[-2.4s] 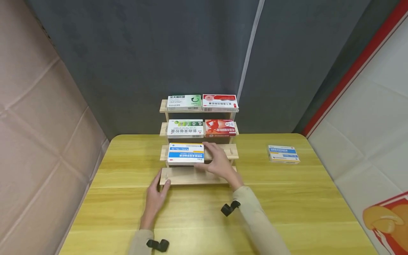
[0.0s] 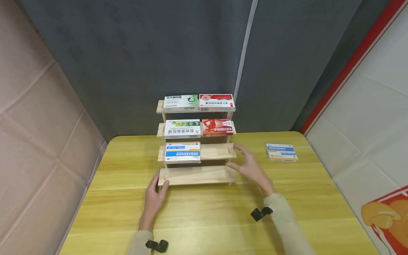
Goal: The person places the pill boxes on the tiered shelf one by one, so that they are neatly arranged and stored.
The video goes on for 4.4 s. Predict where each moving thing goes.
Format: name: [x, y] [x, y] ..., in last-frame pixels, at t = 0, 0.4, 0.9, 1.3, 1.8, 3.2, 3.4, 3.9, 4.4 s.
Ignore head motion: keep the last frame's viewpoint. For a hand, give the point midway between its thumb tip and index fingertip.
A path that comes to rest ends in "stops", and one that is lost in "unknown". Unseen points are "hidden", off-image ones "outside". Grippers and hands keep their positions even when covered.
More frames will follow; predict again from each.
right hand: [230, 155] [245, 154] [259, 151] [266, 148] [274, 147] [281, 154] [284, 156] [285, 158] [286, 159]

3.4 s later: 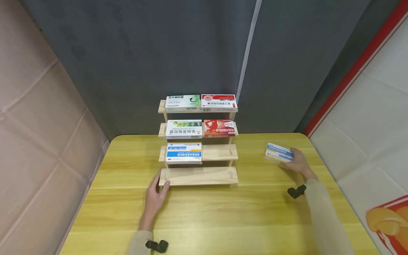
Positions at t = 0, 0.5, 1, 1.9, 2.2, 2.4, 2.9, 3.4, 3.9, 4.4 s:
white and blue pill box: [280, 153] [278, 155] [278, 155] [277, 152] [277, 152] [276, 152] [271, 151] [266, 152] [257, 154] [244, 159]
right hand: [287, 158] [288, 160] [289, 161] [288, 160] [289, 159] [289, 159] [286, 157] [281, 157] [272, 158] [259, 160]

